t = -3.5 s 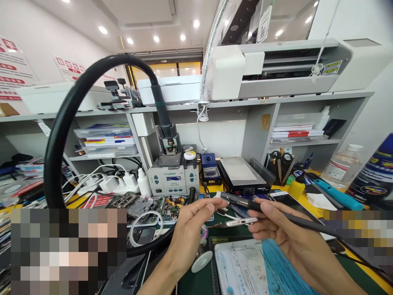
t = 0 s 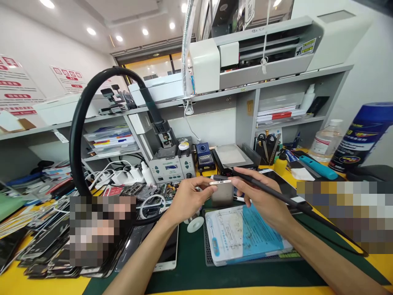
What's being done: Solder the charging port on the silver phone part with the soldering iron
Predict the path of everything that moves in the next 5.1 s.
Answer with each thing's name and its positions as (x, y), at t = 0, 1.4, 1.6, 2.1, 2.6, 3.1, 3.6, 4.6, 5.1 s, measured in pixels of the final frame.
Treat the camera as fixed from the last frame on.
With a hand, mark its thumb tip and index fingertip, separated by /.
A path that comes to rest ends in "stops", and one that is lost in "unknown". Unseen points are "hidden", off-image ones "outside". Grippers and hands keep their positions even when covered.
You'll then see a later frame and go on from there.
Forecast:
black soldering iron: (264, 187) (261, 187) (261, 188) (260, 187) (261, 189) (262, 189) (263, 190) (258, 179) (258, 178)
small solder spool with purple label: hidden (187, 199) (187, 205) (189, 199) hidden hidden hidden (193, 187) (197, 188)
left hand: (217, 187)/(217, 187) (195, 185)/(196, 195) (197, 186)/(200, 194) (201, 189)/(207, 190) (204, 194)/(211, 185) (202, 193)/(212, 185) (203, 191)/(212, 184) (203, 179)/(208, 180) (207, 180)/(211, 181)
right hand: (233, 178)/(232, 168) (232, 178)/(231, 170) (232, 179)/(231, 171) (232, 178)/(230, 170) (232, 179)/(229, 171) (232, 180)/(230, 172) (231, 180)/(229, 172) (226, 172)/(226, 164) (228, 172)/(227, 165)

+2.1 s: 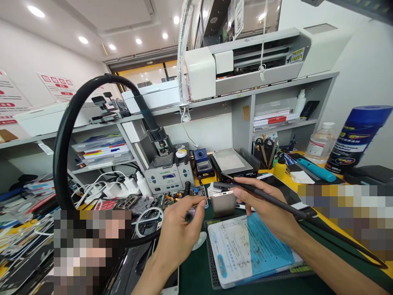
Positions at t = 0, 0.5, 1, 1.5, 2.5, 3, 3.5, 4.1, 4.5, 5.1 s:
black soldering iron: (265, 196) (267, 198) (268, 199) (269, 199) (263, 188) (262, 187) (268, 185) (261, 187) (261, 188) (266, 194)
small solder spool with purple label: (191, 213) hidden hidden hidden (194, 199) (198, 199) (198, 196) (195, 197) stops
left hand: (203, 202)/(209, 202) (207, 206)/(214, 195) (205, 205)/(215, 196) (206, 203)/(214, 195) (204, 190)/(210, 190) (209, 191)/(213, 191) (209, 188)/(212, 191) stops
right hand: (235, 188)/(232, 178) (235, 189)/(232, 180) (236, 190)/(232, 180) (235, 190)/(232, 181) (229, 182)/(228, 172) (231, 181)/(229, 172) (245, 180)/(244, 181) (239, 184)/(238, 182) (238, 186)/(238, 185) (238, 192)/(238, 190)

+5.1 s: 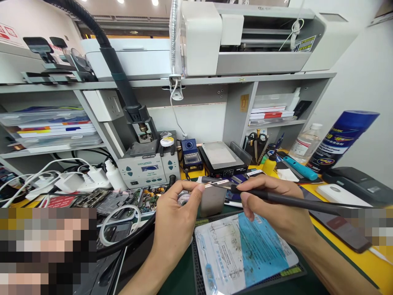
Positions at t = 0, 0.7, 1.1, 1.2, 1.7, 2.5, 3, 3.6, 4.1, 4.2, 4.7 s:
black soldering iron: (273, 197) (274, 198) (277, 202) (278, 201) (279, 204) (280, 205) (277, 222) (271, 207) (270, 207) (270, 205) (269, 200)
small solder spool with purple label: (183, 199) (184, 200) (184, 200) (184, 199) (184, 201) (185, 204) (187, 208) (189, 215) (188, 221) (188, 221) (188, 212)
left hand: (203, 185)/(204, 194) (203, 186)/(204, 195) (204, 186)/(204, 196) (203, 185)/(204, 195) (203, 185)/(204, 195) (205, 189)/(205, 198) (204, 192)/(205, 198) (205, 198)/(208, 199) (202, 205)/(207, 203) (202, 206)/(207, 201) (202, 199)/(205, 195)
right hand: (238, 192)/(239, 191) (243, 193)/(241, 192) (242, 196)/(241, 195) (243, 195)/(242, 194) (243, 196)/(240, 195) (244, 198)/(243, 198) (249, 210)/(244, 209) (234, 194)/(231, 178) (234, 195)/(232, 182) (234, 193)/(232, 180) (231, 187)/(232, 175)

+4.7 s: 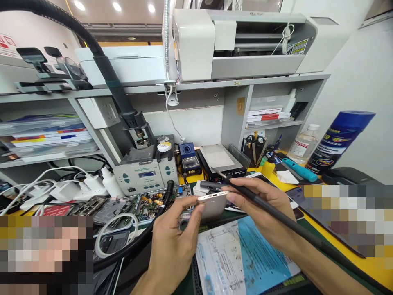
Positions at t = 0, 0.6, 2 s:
black soldering iron: (267, 207) (267, 217) (275, 180)
silver phone: (212, 206) (211, 225) (208, 220)
small solder spool with purple label: (185, 221) (178, 237) (178, 242)
left hand: (199, 206)/(202, 203) (196, 222)/(200, 218) (193, 220)/(193, 217)
right hand: (228, 193)/(229, 181) (227, 205)/(228, 191) (246, 172)/(244, 171)

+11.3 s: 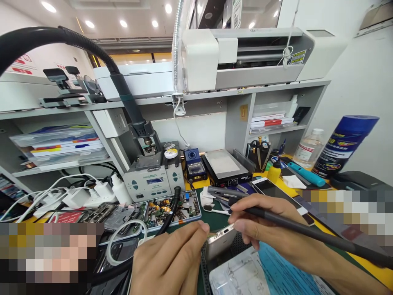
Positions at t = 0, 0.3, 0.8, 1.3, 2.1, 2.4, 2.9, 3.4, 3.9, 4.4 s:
black soldering iron: (279, 220) (278, 220) (280, 223) (281, 223) (292, 214) (291, 227) (290, 235) (288, 236) (285, 243) (285, 248)
left hand: (192, 240)/(205, 230) (195, 243)/(209, 234) (199, 242)/(211, 236) (200, 255)/(213, 236) (195, 249)/(211, 235) (195, 248)/(210, 234) (194, 244)/(210, 232) (194, 245)/(211, 232) (192, 247)/(209, 234) (208, 249)/(214, 231)
right hand: (233, 221)/(230, 214) (234, 223)/(230, 216) (236, 224)/(231, 218) (234, 224)/(230, 216) (261, 208)/(257, 205) (252, 237)/(261, 227) (255, 238)/(255, 237) (256, 239)/(254, 238) (259, 237)/(257, 239) (260, 240)/(258, 243)

